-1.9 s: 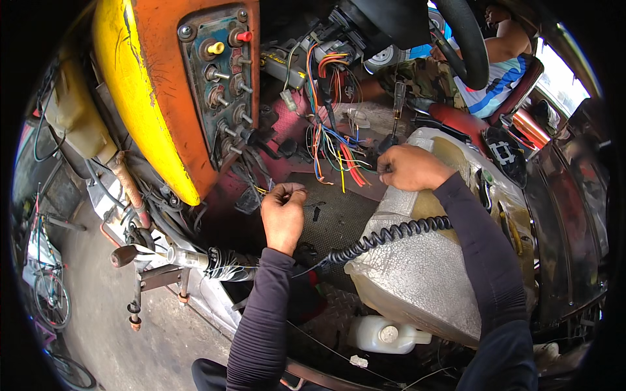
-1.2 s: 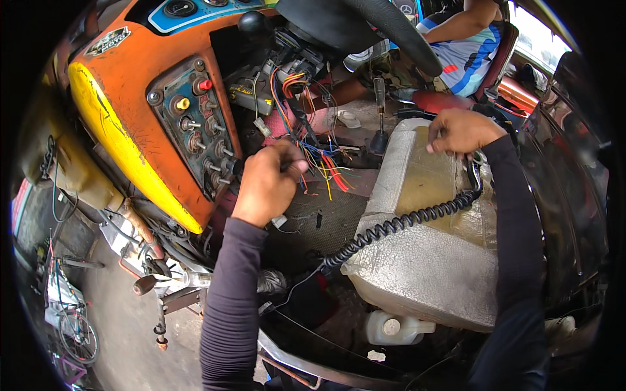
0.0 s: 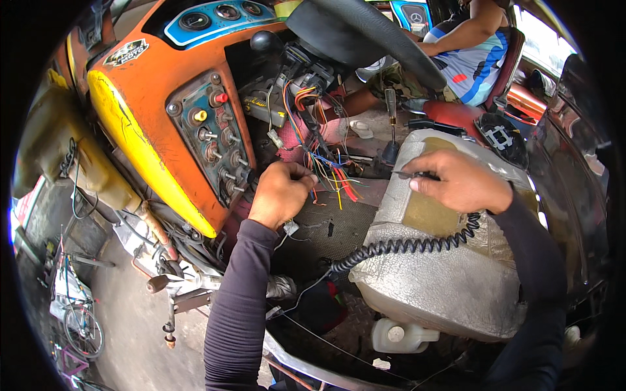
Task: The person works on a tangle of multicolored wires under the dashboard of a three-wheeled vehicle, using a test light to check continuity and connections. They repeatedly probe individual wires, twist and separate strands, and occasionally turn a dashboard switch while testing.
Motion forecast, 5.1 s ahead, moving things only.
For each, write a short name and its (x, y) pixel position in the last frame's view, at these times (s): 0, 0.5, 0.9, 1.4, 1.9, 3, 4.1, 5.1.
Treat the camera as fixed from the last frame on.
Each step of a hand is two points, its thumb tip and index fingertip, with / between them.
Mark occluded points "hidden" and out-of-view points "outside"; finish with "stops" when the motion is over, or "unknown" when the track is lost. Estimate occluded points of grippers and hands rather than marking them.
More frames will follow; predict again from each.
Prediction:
test light with black coiled cord: (435, 179) (404, 197) (403, 203) (403, 203) (417, 190) (396, 165) (415, 200) (401, 208)
left hand: (312, 181)/(307, 182) (288, 166)/(286, 161) (285, 168)/(283, 161) (288, 169)/(284, 163) (290, 160)/(289, 150) (296, 173)/(294, 163) (289, 180)/(288, 170) (292, 180)/(291, 167)
right hand: (416, 185)/(408, 172) (375, 192)/(365, 183) (379, 200)/(367, 193) (377, 199)/(367, 195) (383, 190)/(378, 184) (348, 120)/(355, 120) (374, 201)/(371, 197) (352, 203)/(341, 193)

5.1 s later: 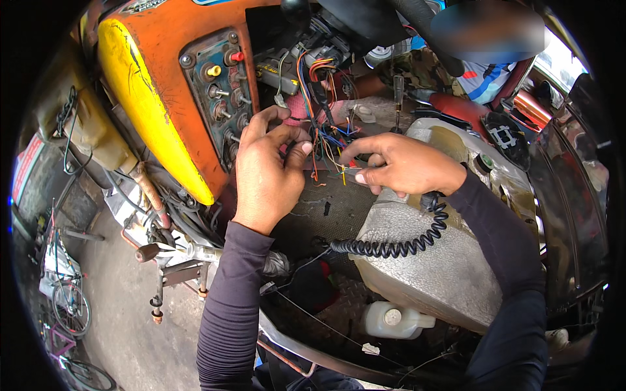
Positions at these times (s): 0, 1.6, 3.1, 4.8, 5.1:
test light with black coiled cord: (409, 188) (392, 138) (366, 84) (410, 188) (405, 188)
left hand: (300, 149)/(300, 136) (287, 156)/(282, 151) (283, 150)/(279, 145) (275, 146)/(274, 140) unknown
right hand: (360, 178)/(348, 167) (361, 152)/(352, 116) (284, 22)/outside (359, 185)/(346, 165) (353, 183)/(343, 168)

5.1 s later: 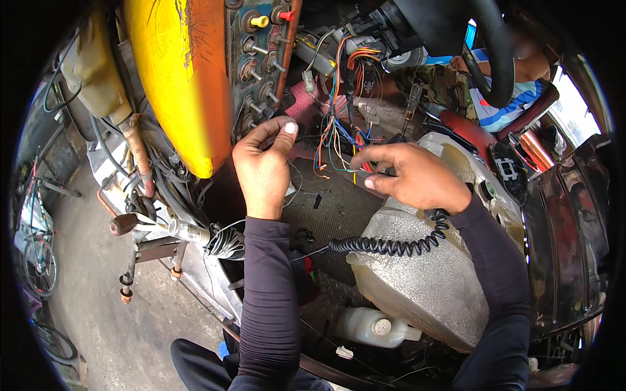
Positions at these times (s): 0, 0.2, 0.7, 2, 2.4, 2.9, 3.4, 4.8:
test light with black coiled cord: (419, 200) (419, 200) (426, 107) (416, 206) (430, 198) (426, 196) stops
right hand: (367, 184)/(358, 166) (366, 184)/(359, 167) (360, 4)/outside (370, 189)/(363, 170) (388, 183)/(382, 167) (384, 186)/(377, 174) stops

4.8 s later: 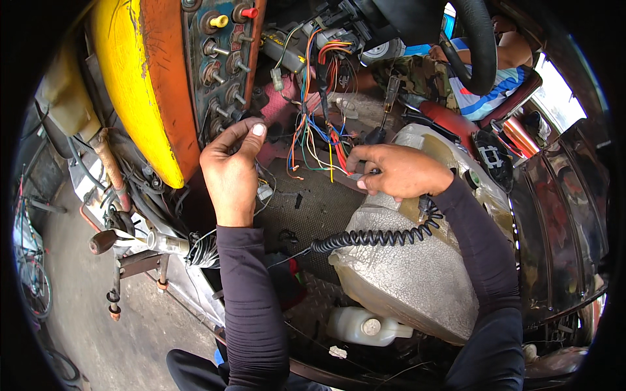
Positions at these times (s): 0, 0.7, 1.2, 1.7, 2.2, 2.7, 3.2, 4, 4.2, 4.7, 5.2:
test light with black coiled cord: (405, 192) (407, 192) (405, 190) (403, 191) (401, 194) (401, 191) (411, 187) (422, 179) (434, 178) (456, 163) (453, 164)
bundle of multicolored wires: (319, 143) (319, 142) (319, 143) (319, 144) (316, 144) (315, 142) (318, 143) (327, 138) (339, 133) (354, 119) (349, 110)
left hand: (259, 128)/(258, 119) (261, 128)/(259, 120) (260, 128)/(259, 120) (260, 127)/(259, 119) (261, 128)/(260, 120) (263, 127)/(262, 119) (264, 126)/(263, 120) (283, 143)/(280, 138) (317, 104)/(316, 91) (354, 27)/(354, 12) (330, 24)/(338, 14)
right hand: (362, 185)/(357, 174) (364, 186)/(355, 172) (361, 186)/(358, 173) (361, 186)/(357, 174) (354, 182)/(340, 162) (354, 177)/(343, 164) (371, 170)/(359, 157) (378, 158)/(364, 147) (390, 147)/(373, 137) (422, 125)/(399, 109) (420, 124)/(395, 110)

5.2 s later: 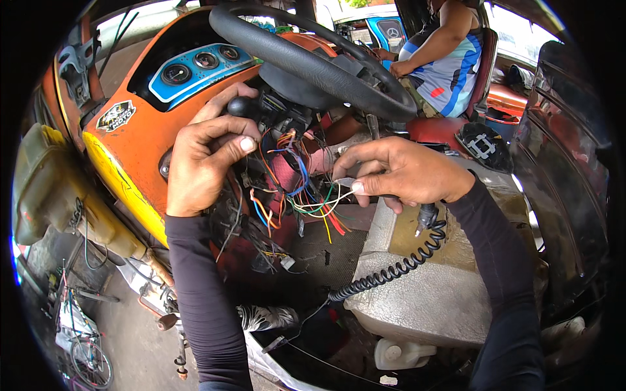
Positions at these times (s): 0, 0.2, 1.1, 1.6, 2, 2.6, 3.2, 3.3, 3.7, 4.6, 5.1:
test light with black coiled cord: (403, 200) (403, 199) (405, 196) (405, 195) (406, 194) (416, 178) (415, 182) (414, 186) (411, 203) (423, 227) (433, 214)
bundle of multicolored wires: (307, 194) (306, 193) (308, 192) (308, 192) (309, 193) (312, 192) (311, 195) (311, 199) (314, 209) (310, 216) (310, 218)
left hand: (256, 146)/(258, 133) (255, 146)/(257, 134) (249, 150)/(249, 143) (254, 148)/(258, 134) (258, 147)/(259, 138) (255, 150)/(260, 139) (258, 152)/(260, 141) (253, 162)/(254, 152) (262, 231)/(259, 227) (270, 240)/(274, 237) (273, 245)/(275, 241)
right hand: (356, 185)/(340, 177) (357, 184)/(340, 177) (362, 184)/(346, 176) (361, 184)/(344, 175) (363, 181)/(347, 170) (377, 165)/(361, 156) (377, 173)/(363, 164) (377, 180)/(364, 173) (378, 206)/(370, 202) (367, 240)/(368, 223) (354, 236)/(355, 233)

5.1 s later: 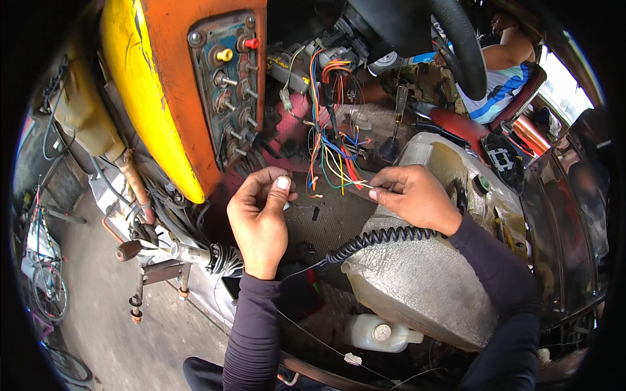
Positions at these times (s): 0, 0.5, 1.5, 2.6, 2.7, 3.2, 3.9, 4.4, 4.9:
left hand: (283, 178)/(286, 174) (282, 185)/(283, 179) (338, 193)/(345, 198) (346, 194)/(353, 203) (346, 193)/(352, 202) (347, 192)/(354, 201) (354, 193)/(357, 203) stops
right hand: (372, 195)/(372, 192) (375, 209)/(372, 196) (371, 207)/(369, 196) (374, 207)/(376, 198) (373, 206)/(375, 197) (371, 204)/(370, 193) (375, 208)/(370, 196) (371, 207)/(373, 199) (374, 195)/(374, 190)

